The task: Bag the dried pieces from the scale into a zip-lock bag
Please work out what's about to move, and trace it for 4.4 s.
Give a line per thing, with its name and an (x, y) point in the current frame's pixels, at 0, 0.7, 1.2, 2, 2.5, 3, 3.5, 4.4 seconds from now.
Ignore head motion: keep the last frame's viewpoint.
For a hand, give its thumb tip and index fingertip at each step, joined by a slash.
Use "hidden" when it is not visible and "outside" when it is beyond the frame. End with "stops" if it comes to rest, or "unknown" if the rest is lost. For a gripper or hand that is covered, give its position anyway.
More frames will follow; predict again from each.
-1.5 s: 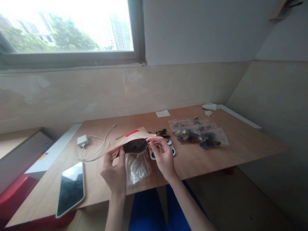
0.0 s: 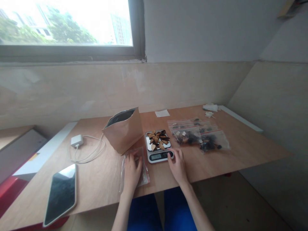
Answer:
clear zip-lock bag: (135, 169) (135, 169) (135, 169) (145, 169) (145, 148) (139, 146) stops
left hand: (140, 158)/(139, 153) (144, 161)/(142, 158) (142, 160)/(143, 161) (139, 159)/(138, 159) (131, 140)/(132, 144) stops
right hand: (170, 154)/(167, 150) (175, 154)/(171, 152) (173, 155)/(169, 154) (147, 166)/(149, 172) (169, 165)/(164, 168) (173, 153)/(172, 148) (161, 141)/(163, 136) (159, 141)/(162, 140)

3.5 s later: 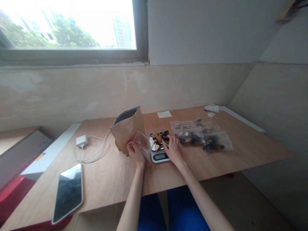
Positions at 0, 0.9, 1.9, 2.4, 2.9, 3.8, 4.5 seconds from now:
brown dried pieces: (160, 139) (160, 140) (158, 139) (150, 139) (157, 139) stops
right hand: (164, 141)/(166, 137) (163, 142)/(165, 140) (161, 132)/(161, 131) (145, 136)/(144, 135) (162, 133)/(159, 130) (163, 137)/(163, 138) (162, 127)/(161, 132)

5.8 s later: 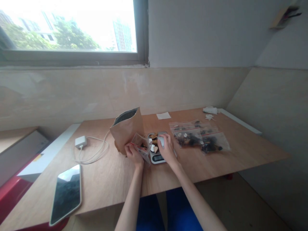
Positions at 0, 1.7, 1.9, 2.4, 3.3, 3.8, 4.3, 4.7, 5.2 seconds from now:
brown dried pieces: (154, 143) (153, 138) (150, 137) (145, 146) (145, 148) (144, 150) stops
right hand: (158, 140)/(158, 137) (157, 137)/(157, 136) (153, 137)/(152, 135) (144, 134)/(143, 134) (145, 135)/(144, 135) (144, 137)/(143, 144) (143, 137)/(141, 148) (153, 133)/(151, 130) (148, 140)/(148, 136)

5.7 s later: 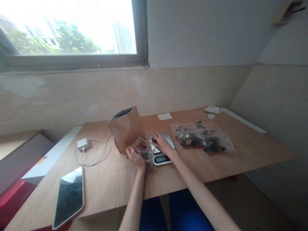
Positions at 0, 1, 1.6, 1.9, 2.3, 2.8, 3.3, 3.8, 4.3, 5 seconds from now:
clear zip-lock bag: (144, 151) (144, 153) (144, 153) (143, 153) (143, 152) (158, 157) (161, 162) (163, 165) stops
brown dried pieces: (146, 154) (145, 153) (145, 154) (144, 154) (145, 154) (158, 160) (163, 166) (164, 169) (165, 171) (165, 171)
left hand: (131, 148)/(134, 149) (131, 147)/(133, 148) (130, 148)/(133, 148) (129, 149)/(131, 147) (128, 150)/(132, 151) (138, 156)/(136, 152) (146, 157)/(148, 158) (149, 158)/(150, 157) (147, 158)/(148, 159) (151, 158)/(150, 158)
right hand: (152, 142)/(151, 141) (140, 146)/(139, 138) (141, 144)/(139, 137) (140, 140)/(136, 138) (149, 154)/(156, 142) (166, 151)/(159, 148) (175, 149)/(167, 149) (180, 150)/(175, 154) (180, 151)/(175, 155) (177, 152)/(174, 154)

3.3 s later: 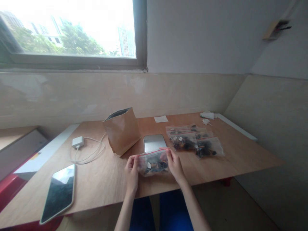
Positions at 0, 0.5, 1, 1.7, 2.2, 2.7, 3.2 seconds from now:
brown dried pieces: (154, 166) (155, 169) (156, 171) stops
left hand: (138, 157)/(141, 158) (141, 158)/(142, 158) (139, 159)/(140, 160) (142, 159)/(142, 159) (142, 160)/(142, 160) (142, 160)/(142, 161) (144, 161)/(145, 162)
right hand: (167, 150)/(159, 151) (172, 152)/(167, 156) (172, 153)/(167, 157) (168, 154)/(166, 156) (167, 154)/(165, 155) (167, 155)/(165, 156) (164, 156)/(163, 156)

